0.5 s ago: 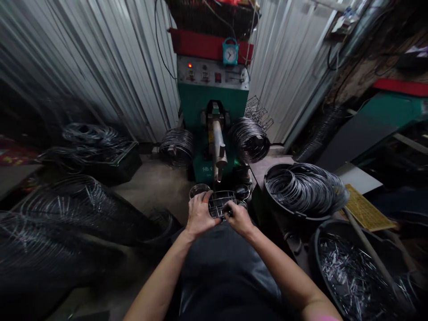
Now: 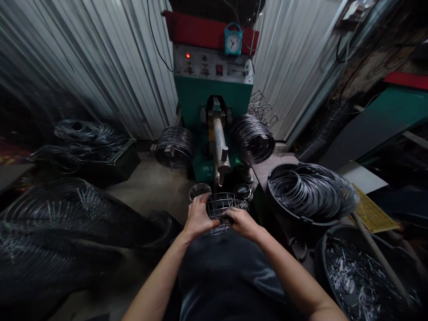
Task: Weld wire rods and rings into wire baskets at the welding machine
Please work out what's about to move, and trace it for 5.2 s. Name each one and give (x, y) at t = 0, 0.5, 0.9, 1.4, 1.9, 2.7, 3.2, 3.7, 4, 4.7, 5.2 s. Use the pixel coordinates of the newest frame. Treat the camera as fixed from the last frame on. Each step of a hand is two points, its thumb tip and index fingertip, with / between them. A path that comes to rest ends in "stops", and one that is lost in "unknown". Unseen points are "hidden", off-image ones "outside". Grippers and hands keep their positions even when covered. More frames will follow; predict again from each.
round wire basket: (221, 211) (220, 201) (218, 200) (220, 195) (217, 191) (213, 193) (215, 213) (220, 210) (223, 212) (225, 217) (225, 211)
bunch of short wire rods: (227, 217) (225, 204) (224, 199) (240, 208) (245, 228) (257, 227) (261, 228) (243, 224) (233, 209) (230, 222) (231, 218)
left hand: (217, 220)/(212, 194) (215, 205)/(211, 183) (217, 199)/(211, 179) (219, 195)/(209, 176) (217, 189)/(207, 173) (208, 201)/(196, 187) (209, 225)/(196, 200) (216, 220)/(208, 195) (221, 222)/(216, 197) (220, 225)/(215, 198) (220, 219)/(216, 193)
right hand: (228, 223)/(219, 218) (227, 207)/(218, 204) (227, 201)/(218, 198) (234, 209)/(235, 206) (241, 219)/(240, 219) (250, 224)/(249, 222) (258, 221)/(257, 218) (242, 228)/(237, 223) (230, 216)/(227, 211) (228, 228)/(222, 222) (229, 221)/(222, 218)

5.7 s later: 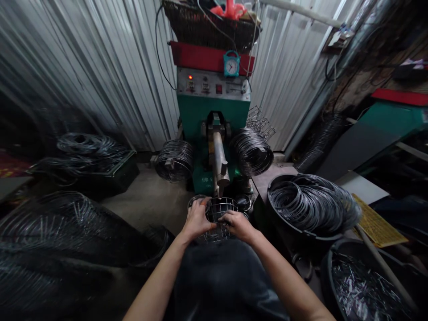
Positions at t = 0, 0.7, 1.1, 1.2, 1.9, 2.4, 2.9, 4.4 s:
round wire basket: (219, 218) (217, 212) (218, 207) (217, 206) (214, 206) (213, 205) (217, 223) (224, 236)
bunch of short wire rods: (224, 219) (223, 205) (233, 205) (231, 203) (255, 220) (263, 233) (262, 250) (231, 238)
left hand: (213, 223)/(211, 199) (217, 209)/(209, 188) (217, 207)/(212, 185) (217, 204)/(211, 184) (208, 211)/(197, 189) (206, 215)/(196, 200) (212, 238)/(197, 211) (221, 244)/(217, 213)
right hand: (225, 224)/(218, 222) (222, 209)/(217, 205) (229, 204)/(226, 204) (229, 202)/(225, 201) (251, 220)/(250, 215) (264, 226)/(264, 227) (257, 249)/(253, 248) (228, 246)/(223, 240)

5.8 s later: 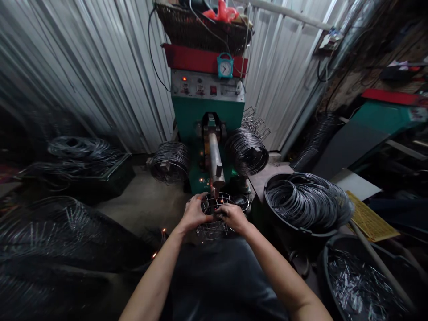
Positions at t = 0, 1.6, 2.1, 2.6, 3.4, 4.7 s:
round wire basket: (215, 215) (214, 202) (213, 203) (215, 210) (219, 226) (219, 225)
bunch of short wire rods: (221, 211) (235, 207) (247, 231) (256, 238) (243, 237) (224, 233)
left hand: (213, 216)/(208, 193) (212, 203)/(203, 183) (211, 202)/(196, 187) unknown
right hand: (220, 215)/(214, 213) (228, 208)/(230, 205) (246, 226)/(247, 225) (257, 232)/(258, 233) (241, 248)/(237, 238) (222, 237)/(215, 233)

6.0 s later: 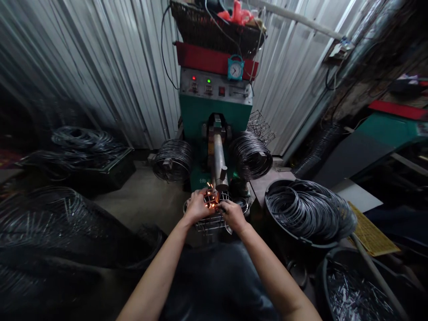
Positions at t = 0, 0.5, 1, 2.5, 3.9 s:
round wire basket: (213, 212) (213, 207) (219, 215) (216, 217) (196, 240)
bunch of short wire rods: (222, 208) (241, 244) (240, 265) hidden (220, 230)
left hand: (215, 209)/(208, 190) (212, 203)/(204, 184) (214, 216)/(208, 194) (192, 211)/(194, 207) (159, 246)/(156, 244)
right hand: (219, 210)/(215, 207) (237, 242)/(233, 239) (233, 260)/(229, 261) (224, 190)/(226, 194) (208, 232)/(214, 237)

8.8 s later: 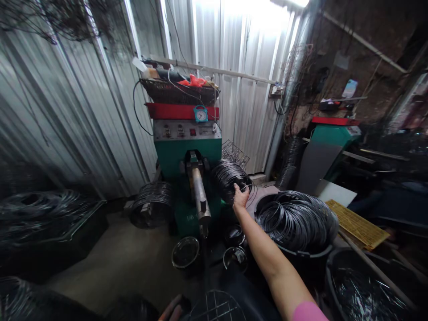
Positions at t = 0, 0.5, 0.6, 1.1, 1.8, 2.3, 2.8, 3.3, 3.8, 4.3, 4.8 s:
thin wire ring: (243, 192) (238, 188) (238, 186) (266, 217) outside outside outside outside outside outside outside
right hand: (236, 183)/(239, 183) (231, 180)/(231, 181) (233, 180)/(232, 180) (260, 201)/(268, 205) (221, 298)/(223, 303) (238, 311)/(237, 304) (236, 313)/(229, 308) outside/(231, 310) outside/(234, 310) outside/(238, 312) outside/(234, 310)

